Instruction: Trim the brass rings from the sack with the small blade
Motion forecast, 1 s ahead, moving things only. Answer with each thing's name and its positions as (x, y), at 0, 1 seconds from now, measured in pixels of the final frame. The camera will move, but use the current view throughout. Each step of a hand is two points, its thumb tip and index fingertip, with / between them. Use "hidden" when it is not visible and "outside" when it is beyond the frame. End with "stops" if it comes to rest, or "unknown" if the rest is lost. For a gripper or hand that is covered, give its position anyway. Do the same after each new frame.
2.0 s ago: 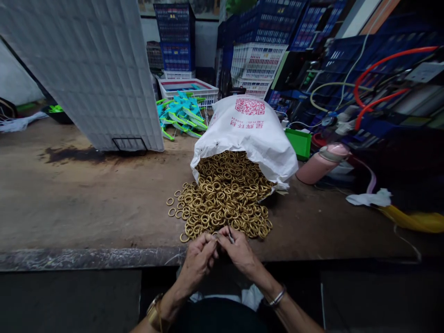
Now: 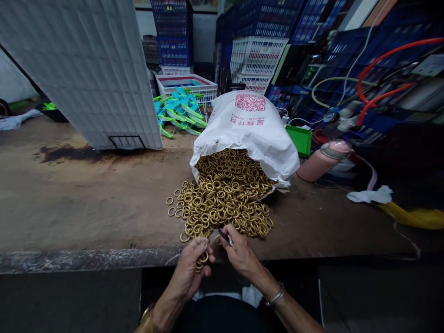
small dark blade: (223, 236) (232, 233)
handful of brass rings: (201, 262) (211, 268)
left hand: (208, 242)/(208, 242) (219, 246)/(221, 252)

